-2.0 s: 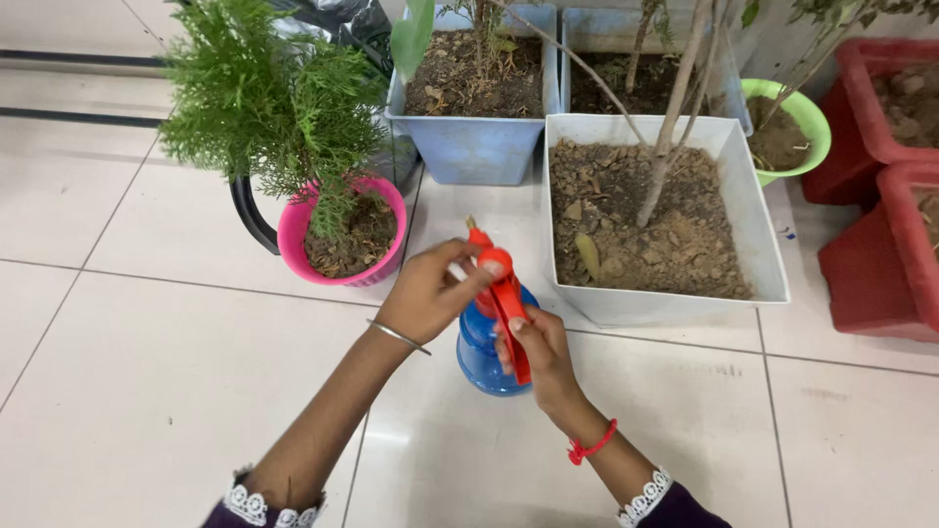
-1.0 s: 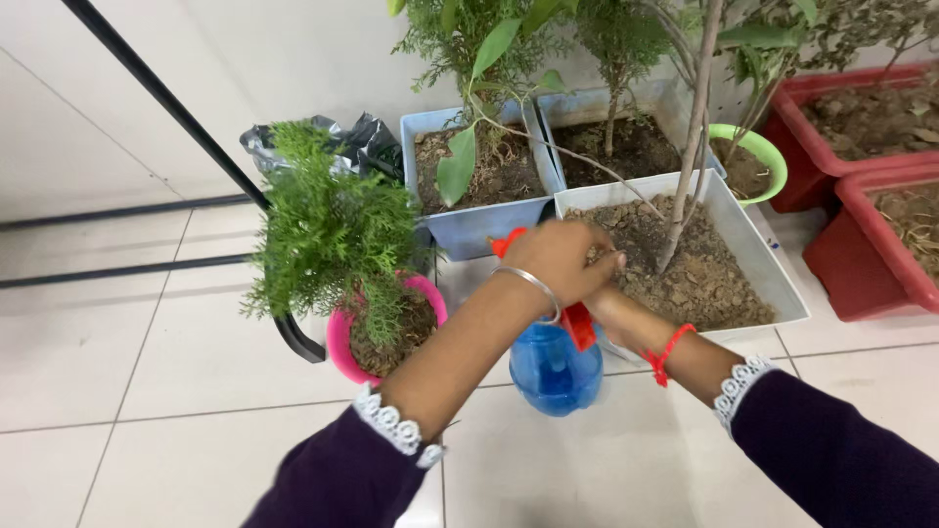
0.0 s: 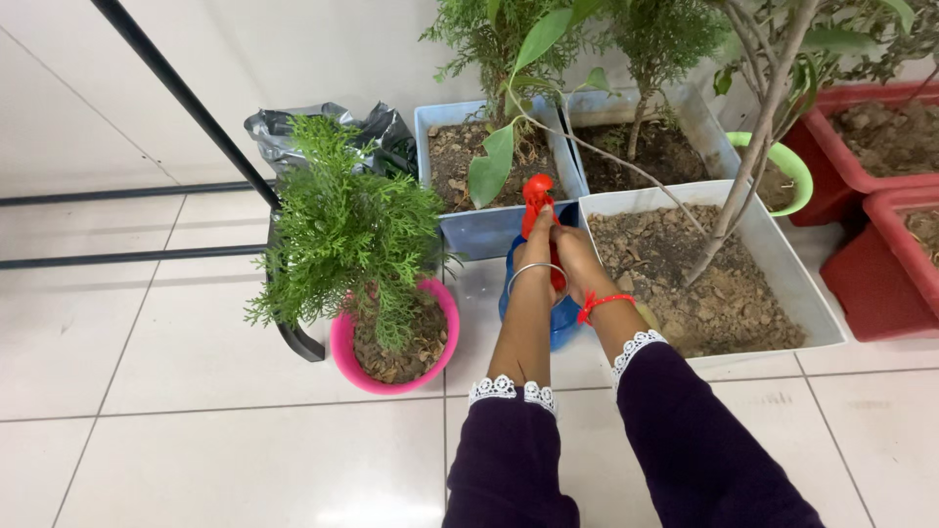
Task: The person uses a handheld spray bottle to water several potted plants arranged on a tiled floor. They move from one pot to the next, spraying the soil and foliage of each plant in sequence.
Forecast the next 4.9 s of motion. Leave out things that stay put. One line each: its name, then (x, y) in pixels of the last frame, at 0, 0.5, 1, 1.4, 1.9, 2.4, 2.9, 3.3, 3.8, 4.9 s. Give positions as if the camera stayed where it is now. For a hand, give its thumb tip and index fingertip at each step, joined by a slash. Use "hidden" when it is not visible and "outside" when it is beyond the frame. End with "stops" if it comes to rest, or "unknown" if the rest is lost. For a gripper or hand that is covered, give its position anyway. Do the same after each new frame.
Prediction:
left hand: (543, 211)/(556, 231) (528, 217)/(546, 237) (536, 219)/(553, 230) (542, 217)/(560, 234) (546, 216)/(555, 243) (542, 219)/(559, 249) (552, 213)/(563, 246) (538, 214)/(561, 225) (534, 211)/(554, 221) (525, 211)/(551, 219)
right hand: (549, 227)/(535, 235) (547, 214)/(535, 228) (550, 203)/(535, 235) (552, 212)/(541, 232) (554, 197)/(541, 235) (552, 206)/(543, 234) (560, 212)/(544, 226) (551, 205)/(539, 225) (553, 191)/(536, 218) (538, 203)/(528, 223)

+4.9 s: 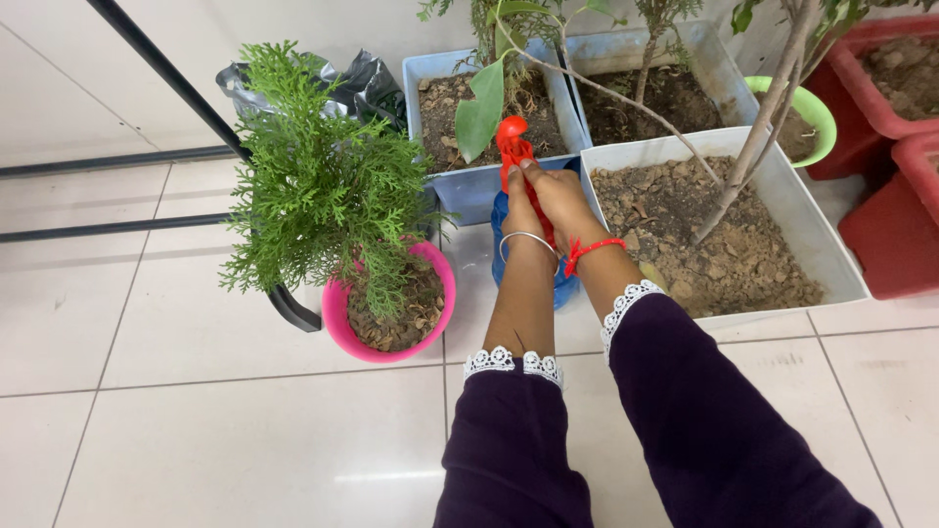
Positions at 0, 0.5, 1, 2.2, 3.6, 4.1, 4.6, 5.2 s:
right hand: (525, 160)/(516, 184) (526, 157)/(516, 184) (531, 146)/(519, 172) (525, 153)/(518, 179) (546, 139)/(525, 159) (534, 143)/(523, 169) (529, 159)/(520, 180) (538, 156)/(521, 181)

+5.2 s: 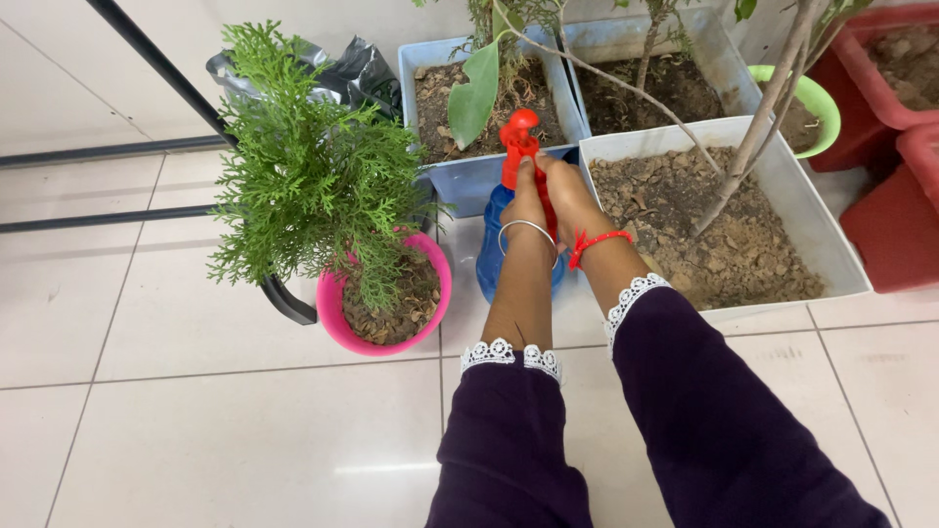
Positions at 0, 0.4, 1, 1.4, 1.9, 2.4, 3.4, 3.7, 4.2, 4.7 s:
left hand: (526, 162)/(547, 188) (521, 159)/(546, 180) (527, 162)/(547, 188) (517, 164)/(543, 184) (511, 167)/(541, 179) stops
right hand: (541, 152)/(524, 177) (533, 154)/(521, 177) (539, 158)/(527, 178) (532, 146)/(519, 180) (522, 156)/(516, 185) (527, 157)/(518, 183) (537, 148)/(523, 172) (536, 155)/(526, 178) (544, 141)/(526, 171) (538, 155)/(527, 173)

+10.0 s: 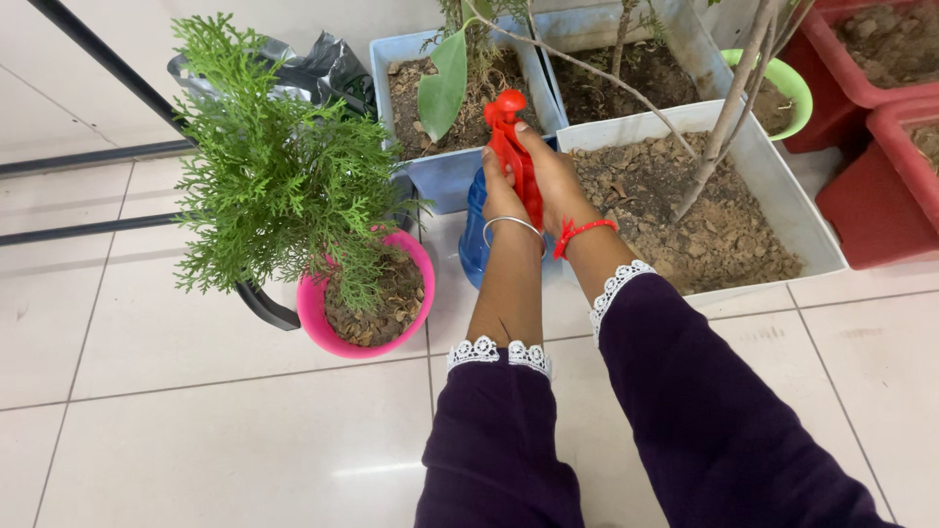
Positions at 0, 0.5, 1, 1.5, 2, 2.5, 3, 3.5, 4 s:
right hand: (522, 126)/(505, 152) (511, 137)/(501, 163) (514, 137)/(502, 160) (512, 132)/(500, 160) (513, 132)/(499, 154) (519, 142)/(508, 160) (522, 142)/(508, 160) (518, 133)/(503, 153) (509, 145)/(498, 164)

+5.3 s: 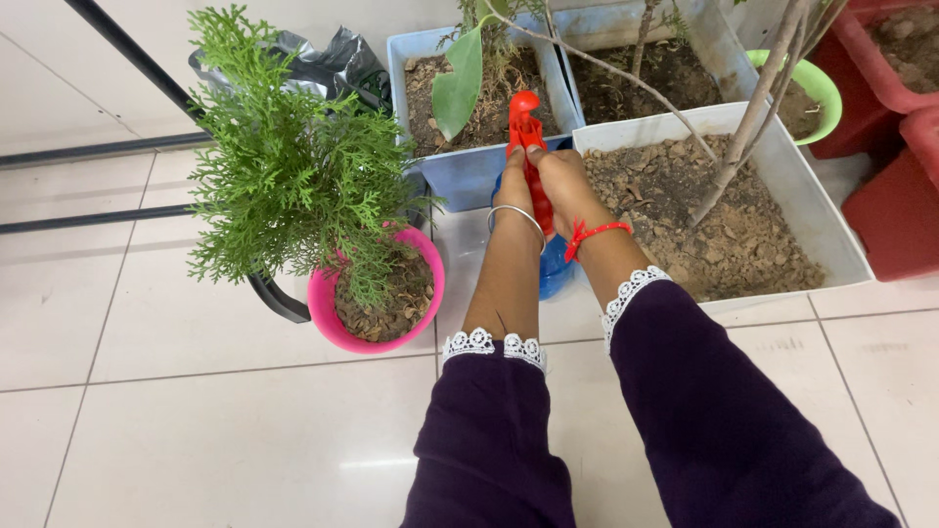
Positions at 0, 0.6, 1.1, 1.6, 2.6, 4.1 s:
blue spray bottle with red pump head: (534, 198) (523, 189) (533, 208) (536, 203) (531, 199) (505, 199)
left hand: (517, 147)/(540, 158) (511, 146)/(533, 144) (505, 143)/(533, 145) (515, 145)/(546, 162) (504, 142)/(533, 160) (479, 134)/(514, 161)
right hand: (532, 148)/(520, 164) (535, 140)/(519, 154) (535, 140)/(515, 160) (532, 142)/(520, 161) (527, 142)/(516, 157) (511, 161)/(499, 181)

